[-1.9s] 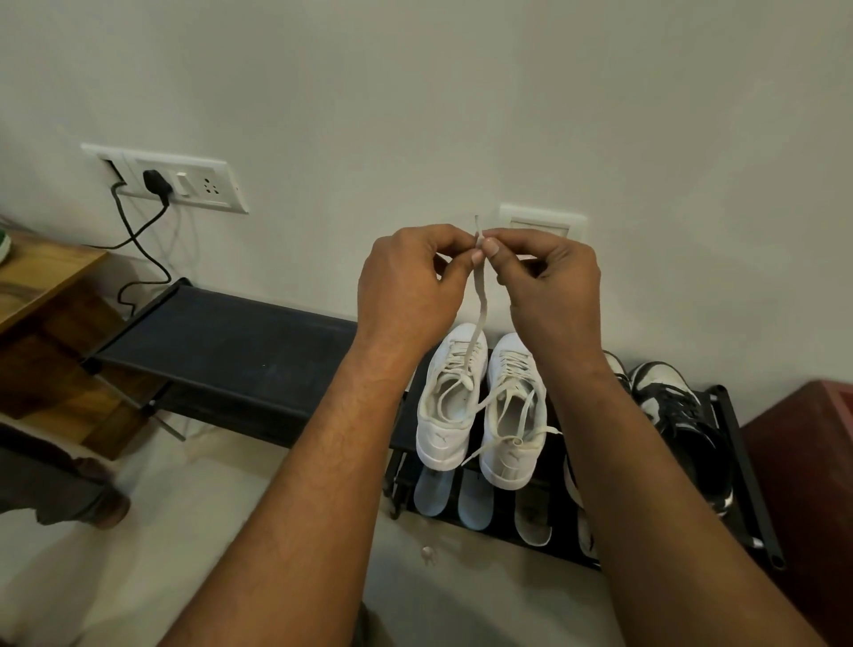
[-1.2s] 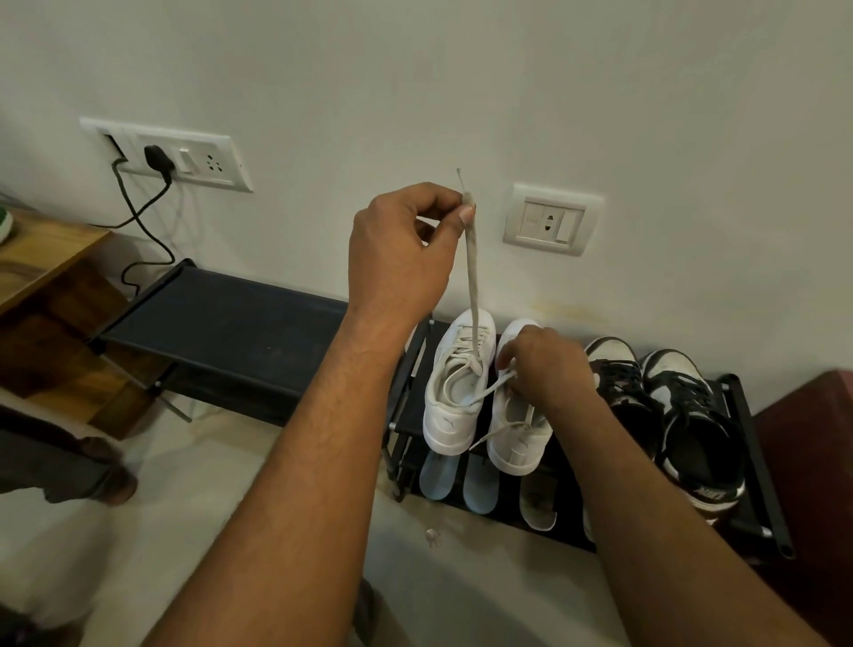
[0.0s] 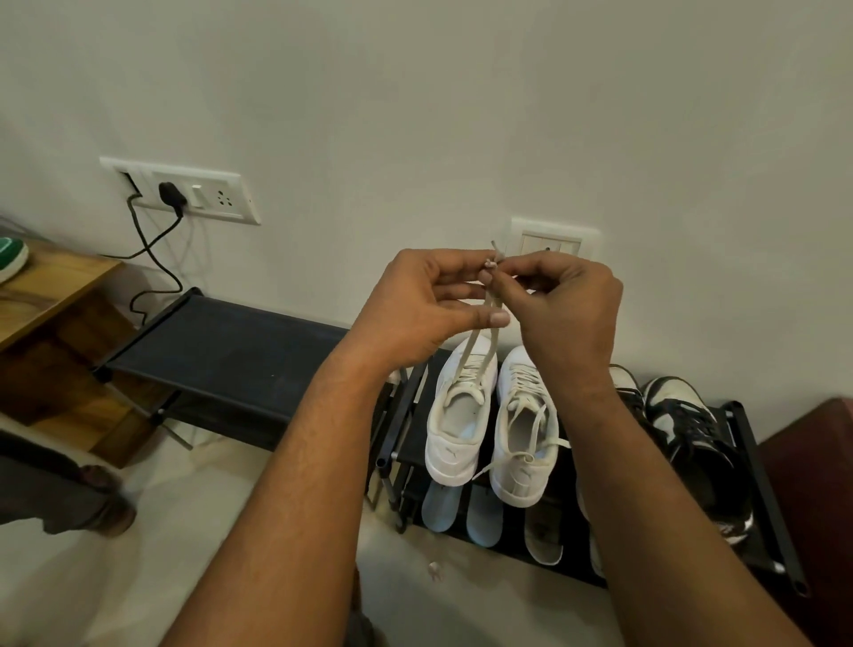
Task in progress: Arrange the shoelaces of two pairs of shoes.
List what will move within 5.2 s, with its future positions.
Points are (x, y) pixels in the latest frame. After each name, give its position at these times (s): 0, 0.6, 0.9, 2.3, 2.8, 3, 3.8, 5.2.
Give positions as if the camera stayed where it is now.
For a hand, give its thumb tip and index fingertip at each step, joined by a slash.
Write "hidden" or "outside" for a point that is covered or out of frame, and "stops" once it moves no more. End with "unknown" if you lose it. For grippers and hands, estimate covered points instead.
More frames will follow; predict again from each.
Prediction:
white shoelace: (482, 327) (471, 313) (471, 314) (479, 327) (480, 329) (482, 329) (481, 324) (459, 359)
left hand: (503, 319)/(497, 265) (470, 248)/(477, 248) (468, 247)/(474, 248) (448, 302)/(461, 290) (465, 317)/(479, 315) (467, 318)/(484, 316) (480, 319)/(485, 345) (465, 328)/(466, 321)
right hand: (493, 269)/(497, 265) (479, 265)/(489, 246) (476, 272)/(486, 255) (485, 287)/(478, 275) (488, 287)/(481, 276) (488, 288)/(482, 276) (489, 293)/(482, 280) (465, 357)/(456, 351)

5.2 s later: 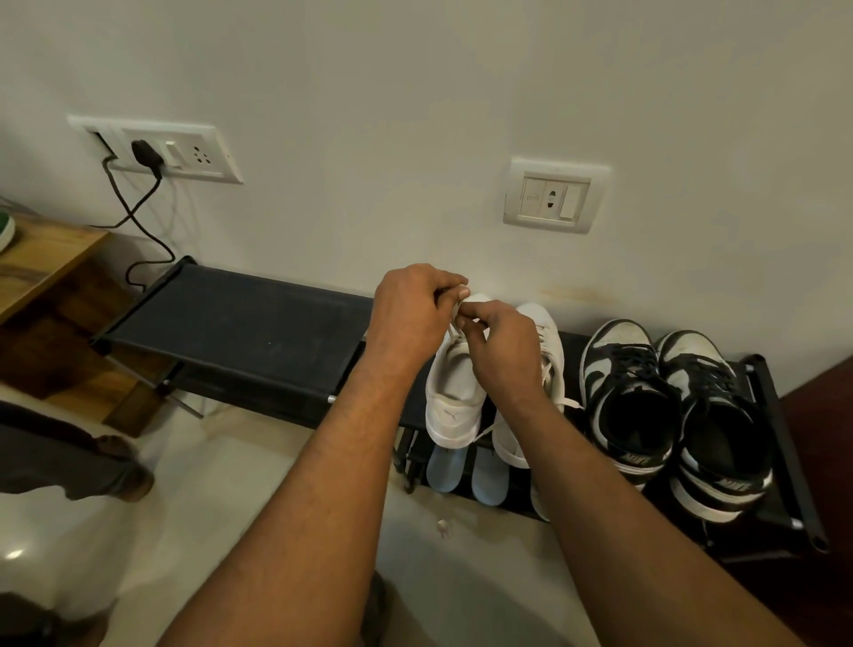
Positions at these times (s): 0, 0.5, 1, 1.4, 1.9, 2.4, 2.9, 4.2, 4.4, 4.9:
white shoelace: (457, 317) (450, 317) (440, 317) (448, 314) (456, 347) (458, 365) (459, 364) (461, 348) (465, 339) (465, 341)
left hand: (462, 283)/(463, 276) (455, 288)/(458, 280) (438, 294)/(442, 292) (451, 297)/(456, 292) (446, 342)/(449, 338) (448, 379)/(449, 381) (456, 386)/(448, 390) (457, 358)/(440, 342) (464, 359)/(435, 346) (447, 364)/(439, 350)
right hand: (463, 315)/(455, 309) (444, 323)/(447, 320) (442, 327)/(445, 332) (442, 329)/(437, 328) (467, 353)/(461, 347) (469, 372)/(471, 369) (461, 372)/(466, 358) (472, 373)/(471, 362) (490, 360)/(478, 360) (472, 404)/(453, 355)

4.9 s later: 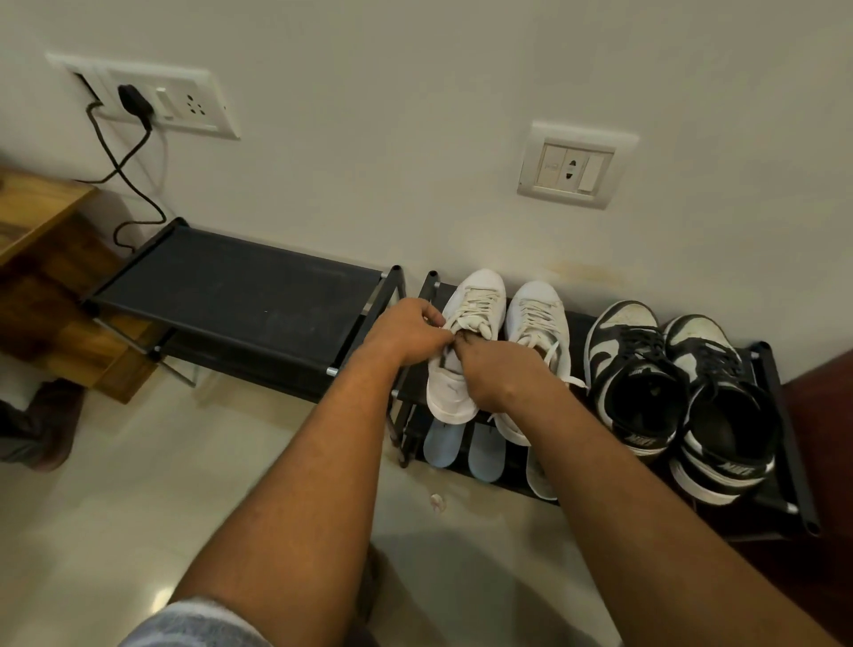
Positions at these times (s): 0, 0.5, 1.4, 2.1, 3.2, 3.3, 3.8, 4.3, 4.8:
white shoelace: (538, 328) (538, 328) (538, 328) (553, 374) (585, 253) (590, 253) (605, 237) (594, 240) (616, 219)
left hand: (451, 339)/(444, 325) (445, 364)/(446, 328) (455, 327)/(446, 299) (535, 398)/(539, 379) (569, 186)/(576, 182) (574, 195)/(578, 189) (592, 223)/(575, 149) (563, 193)/(546, 138) (596, 156)/(595, 156)
right hand: (476, 381)/(457, 331) (456, 366)/(467, 343) (504, 324)/(495, 317) (583, 393)/(578, 379) (577, 211)/(584, 203) (582, 214)/(588, 210) (597, 206)/(604, 194) (623, 184)/(637, 153) (629, 163)/(626, 157)

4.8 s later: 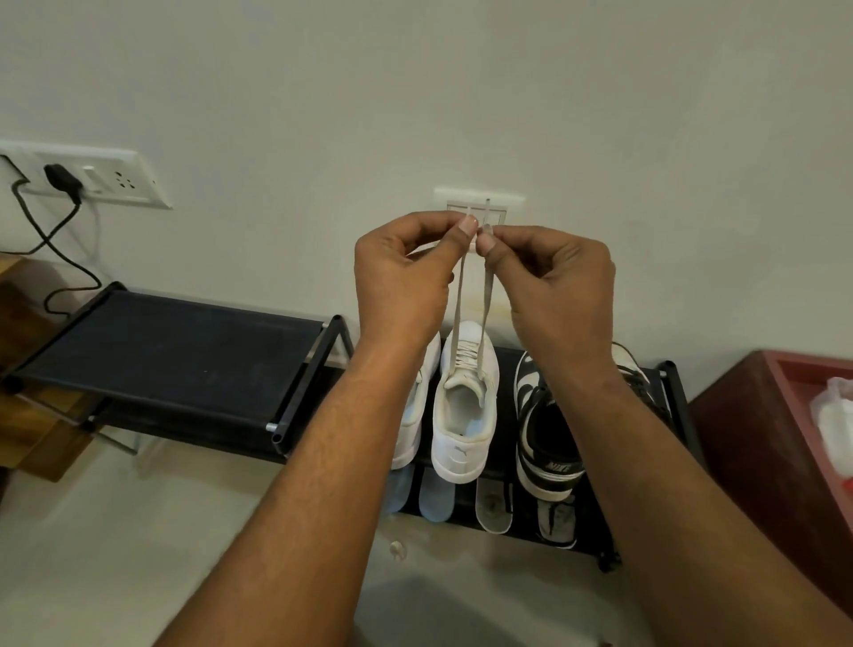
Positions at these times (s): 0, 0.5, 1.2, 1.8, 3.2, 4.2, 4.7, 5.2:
white shoelace: (473, 283) (470, 290) (453, 277) (485, 287) (473, 304) (466, 301) (460, 312) (462, 343)
left hand: (464, 227)/(465, 226) (474, 231)/(477, 230) (440, 219)/(450, 224) (433, 254)/(440, 260) (432, 260)/(460, 269) (454, 304)/(470, 309) (450, 302)/(454, 301) (446, 312)/(452, 285)
right hand: (487, 234)/(487, 227) (484, 243)/(479, 231) (458, 283)/(443, 282) (486, 271)/(490, 259) (476, 271)/(466, 267) (486, 274)/(479, 266) (490, 304)/(472, 284) (466, 345)/(464, 351)

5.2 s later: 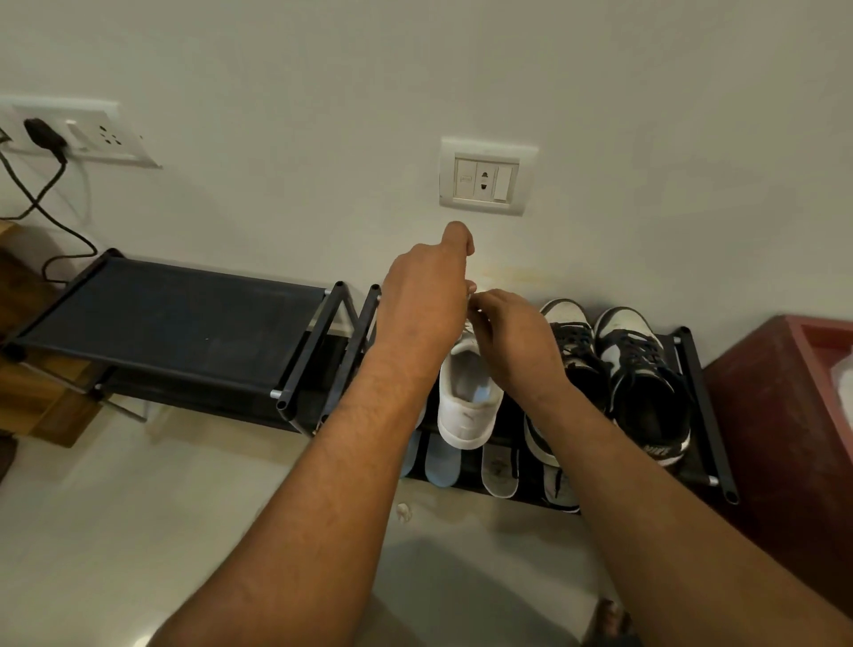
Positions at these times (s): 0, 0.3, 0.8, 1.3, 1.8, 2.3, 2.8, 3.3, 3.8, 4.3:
white shoelace: (471, 307) (468, 310) (467, 313) (468, 318) (466, 359) (470, 339) (470, 334) (473, 331) stops
left hand: (455, 273)/(461, 245) (449, 270)/(461, 240) (451, 283)/(472, 258) (461, 294)/(471, 275) (460, 348)/(468, 316) (454, 378)/(462, 386) (467, 392)/(462, 397) (465, 411)/(465, 407) (460, 420)/(465, 400) (449, 406)/(462, 393)
right hand: (475, 309)/(473, 316) (467, 315)/(467, 332) (454, 317)/(458, 331) (472, 319)/(472, 326) (477, 370)/(472, 363) (483, 365)/(487, 366) (487, 370)/(485, 369) (473, 390)/(472, 374) (485, 392)/(473, 384) (459, 388)/(466, 381)

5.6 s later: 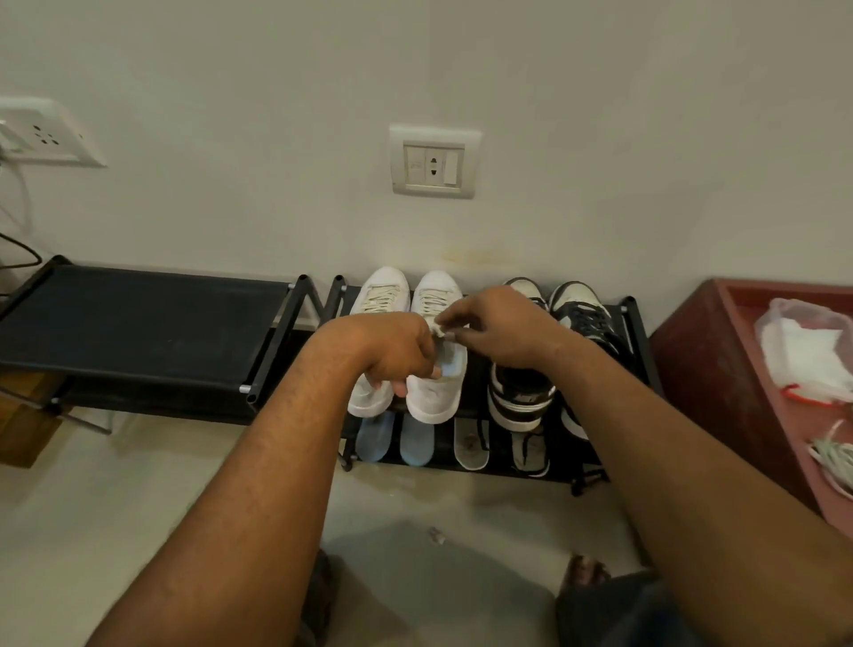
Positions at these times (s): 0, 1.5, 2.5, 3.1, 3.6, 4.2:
white shoelace: (436, 313) (462, 304) (462, 304) (462, 304) (462, 304) hidden
black shoelace: hidden (526, 318) (544, 243) (550, 215) (551, 195) (561, 185)
left hand: (435, 367)/(436, 373) (495, 315)/(496, 345) (528, 118)/(501, 187) (558, 126)/(521, 142) (545, 122)/(525, 129) (562, 111)/(554, 111)
right hand: (450, 335)/(438, 325) (547, 315)/(558, 339) (566, 173)/(587, 205) (559, 153)/(585, 156) (579, 125)/(591, 120) (584, 113)/(569, 97)

